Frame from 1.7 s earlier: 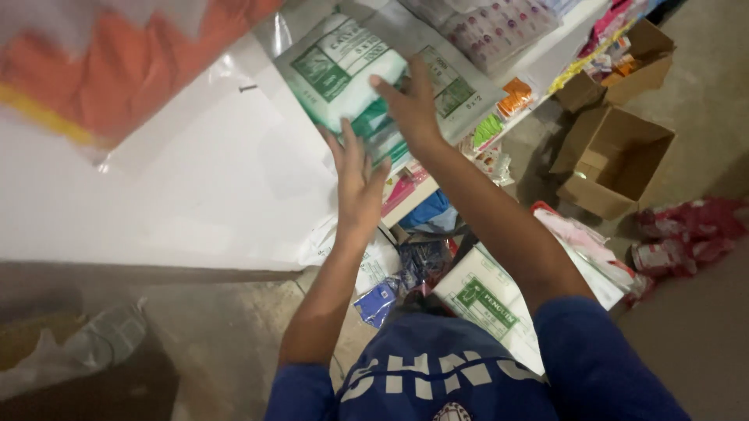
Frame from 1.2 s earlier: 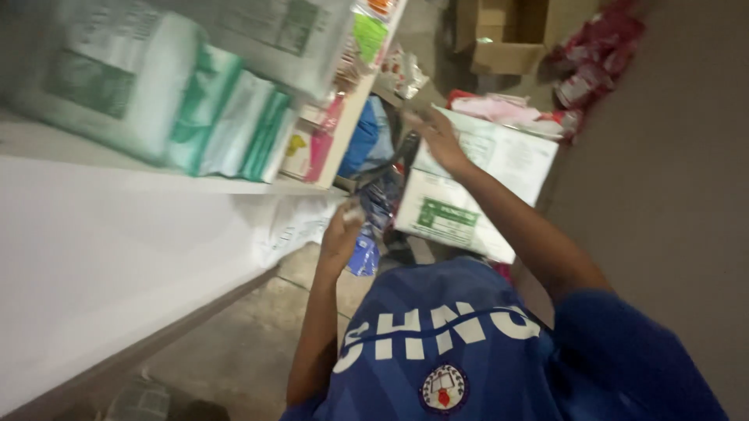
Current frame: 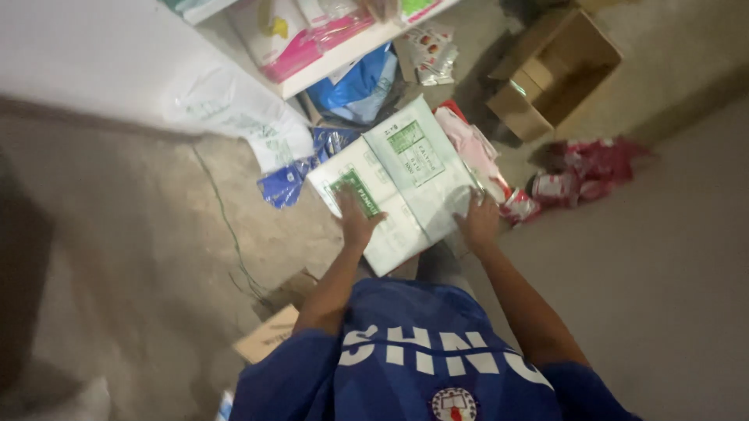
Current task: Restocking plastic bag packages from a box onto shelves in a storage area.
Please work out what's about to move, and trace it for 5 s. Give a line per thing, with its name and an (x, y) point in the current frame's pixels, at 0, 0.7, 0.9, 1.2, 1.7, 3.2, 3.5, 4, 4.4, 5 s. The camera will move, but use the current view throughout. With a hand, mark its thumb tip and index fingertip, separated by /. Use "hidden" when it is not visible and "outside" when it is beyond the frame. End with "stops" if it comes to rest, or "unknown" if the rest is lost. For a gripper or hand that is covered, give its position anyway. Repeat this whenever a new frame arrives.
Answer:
pale Calypso 6x12 bag pack: (421, 166) (400, 181) (397, 183) (415, 173) (412, 169) (386, 197) (385, 200) (311, 50) (299, 49) outside
white Penguin bag pack with green label: (365, 205) (345, 220) (342, 220) (356, 202) (354, 198) (363, 224) stops
left hand: (390, 216)/(348, 184) (361, 236)/(345, 239) (357, 235)/(339, 240) (361, 223)/(330, 228) (364, 218)/(325, 220) (381, 227)/(392, 225) (377, 223)/(355, 195) (333, 146)/(275, 103) (318, 114)/(288, 84) (264, 32)/(280, 29)
right hand: (452, 218)/(470, 188) (445, 223)/(458, 179) (443, 224)/(453, 185) (447, 223)/(455, 184) (445, 215)/(464, 166) (413, 220)/(408, 210) (411, 205)/(408, 174) (390, 114)/(388, 42) (379, 77)/(376, 57) outside/(344, 4)

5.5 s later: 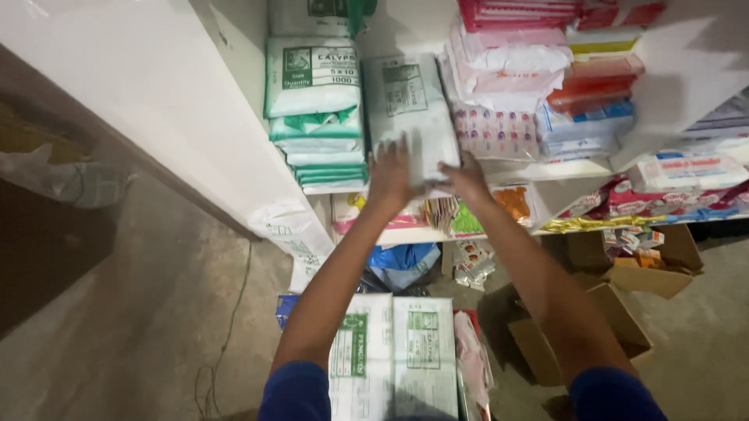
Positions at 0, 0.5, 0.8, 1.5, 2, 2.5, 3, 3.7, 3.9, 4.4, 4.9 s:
pale Calypso 6x12 bag pack: (410, 117) (405, 112) (401, 109) (401, 107) (397, 107) (396, 105) (389, 154) stops
left hand: (428, 191)/(400, 133) (418, 198)/(417, 120) (417, 199)/(416, 118) (416, 195)/(414, 116) (415, 194)/(411, 117) (411, 194)/(408, 114) (404, 207)/(403, 161) (361, 411)/(326, 400) (372, 394)/(340, 387) (377, 387)/(350, 389) (382, 378)/(398, 372)
right hand: (439, 162)/(442, 151) (428, 200)/(422, 124) (431, 202)/(419, 123) (431, 201)/(419, 125) (426, 200)/(418, 124) (423, 197)/(415, 118) (421, 198)/(428, 151) (423, 384)/(417, 379) (411, 388)/(402, 377) (411, 372)/(412, 372) (415, 360)/(413, 355)

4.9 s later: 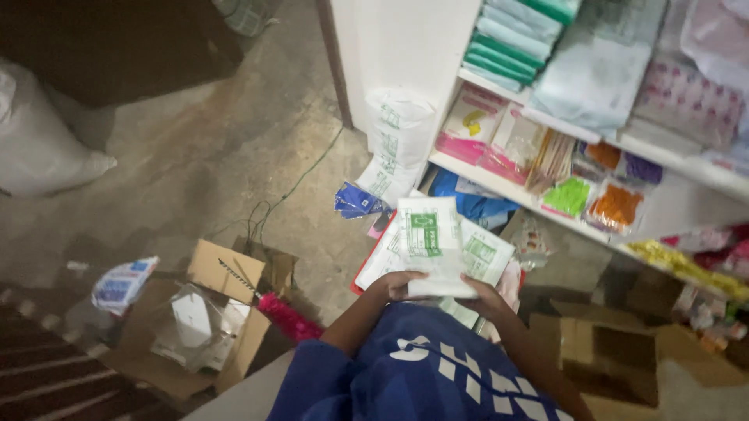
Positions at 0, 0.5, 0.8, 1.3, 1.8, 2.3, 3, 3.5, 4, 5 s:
white Penguin bag pack with green label: (431, 246) (445, 245) (452, 248) (537, 186) (561, 131) (573, 119) (609, 48) (611, 54) (593, 80) hidden
left hand: (428, 274)/(438, 278) (440, 267)/(445, 247) (443, 252)/(437, 228) (506, 199)/(497, 151) (518, 166)/(510, 133) (524, 147)/(510, 123) (551, 110)/(581, 82) (566, 136)/(602, 75) (554, 116)/(595, 85) (402, 296)/(400, 277)
right hand: (464, 276)/(459, 273) (473, 264)/(464, 256) (485, 257)/(477, 259) (565, 216)/(568, 204) (573, 187)/(587, 177) (579, 174)/(602, 154) (568, 137)/(601, 98) (569, 134)/(606, 86) (558, 154)/(598, 92) (452, 319)/(457, 312)

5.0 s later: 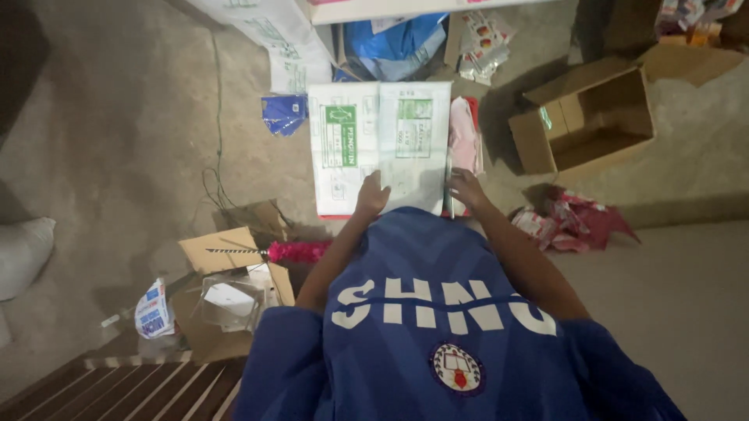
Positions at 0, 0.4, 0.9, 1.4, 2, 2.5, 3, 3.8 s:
pale Calypso 6x12 bag pack: (414, 146) (417, 151) (401, 158) (417, 158) (423, 166) (444, 180) outside outside
left hand: (390, 185)/(378, 169) (396, 192)/(381, 189) (381, 197)/(367, 191) (393, 199)/(394, 191) (396, 190)/(405, 189) (408, 183)/(402, 160) (387, 88)/(360, 27) outside
right hand: (447, 180)/(452, 169) (433, 199)/(449, 183) (421, 196)/(418, 193) (434, 194)/(432, 200) (432, 187)/(426, 195) (449, 179)/(444, 182) (476, 71)/(475, 24) outside

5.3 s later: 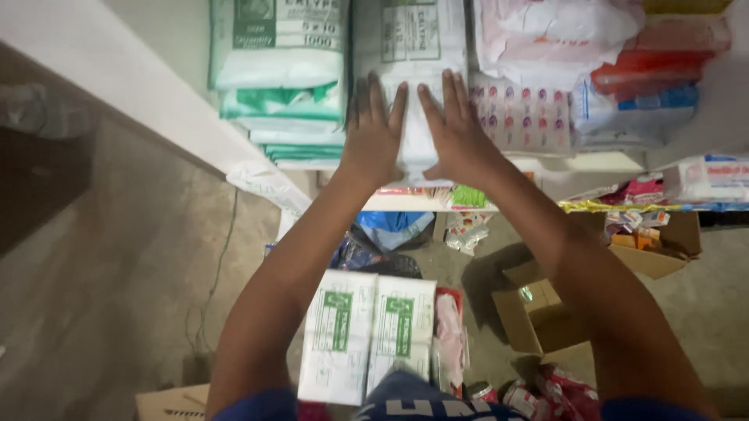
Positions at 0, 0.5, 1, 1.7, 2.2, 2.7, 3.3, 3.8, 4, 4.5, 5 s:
pale Calypso 6x12 bag pack: (410, 76) (410, 74) (417, 65) (416, 119) (416, 119) (416, 119) (416, 119) (416, 119) (416, 119) hidden hidden
white Penguin bag pack with green label: (337, 336) (337, 336) (337, 336) (337, 336) (337, 336) (358, 330) (345, 335) (336, 358) (354, 359) (391, 198) (388, 166)
left hand: (397, 167)/(398, 82) (398, 167)/(400, 79) (399, 177)/(401, 82) (354, 334)/(339, 305) (348, 359)/(324, 343) (344, 359)/(326, 347) (339, 350)/(340, 334) (331, 344)/(331, 319) (345, 334)/(346, 309) (355, 237)/(340, 191) (364, 203)/(338, 165)
right hand: (425, 178)/(423, 87) (423, 174)/(421, 84) (424, 175)/(423, 85) (461, 319)/(455, 289) (431, 365)/(424, 357) (389, 372)/(385, 373) (370, 357)/(372, 348) (375, 355)/(382, 327) (398, 346)/(407, 318) (432, 258)/(450, 205) (407, 258)/(447, 182)

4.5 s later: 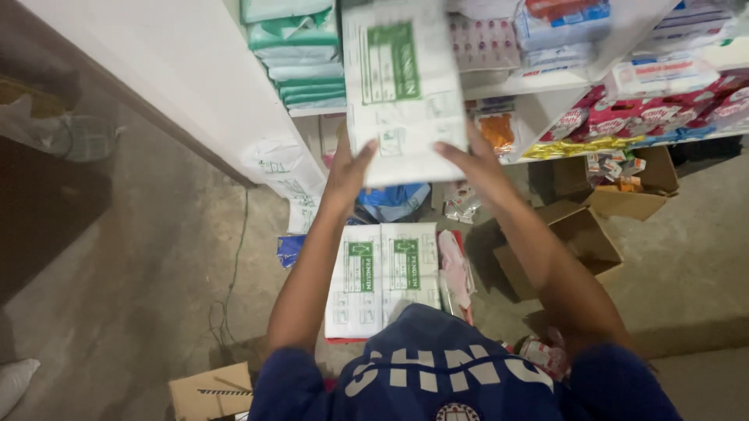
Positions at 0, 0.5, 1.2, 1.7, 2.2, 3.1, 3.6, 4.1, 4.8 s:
white Penguin bag pack with green label: (404, 91) (398, 73) (399, 22) (397, 11) (394, 20) (396, 65) (391, 82) hidden hidden
left hand: (376, 141)/(358, 118) (379, 122)/(353, 103) (396, 114)/(379, 44) (395, 101)/(376, 23) (390, 99)/(376, 14) (382, 92)/(385, 47) unknown
right hand: (439, 148)/(448, 112) (418, 159)/(443, 93) (415, 116)/(425, 50) (416, 98)/(418, 23) (411, 100)/(418, 16) (406, 98)/(409, 46) (408, 101)/(403, 75) (400, 164)/(405, 125) (394, 319)/(392, 314)

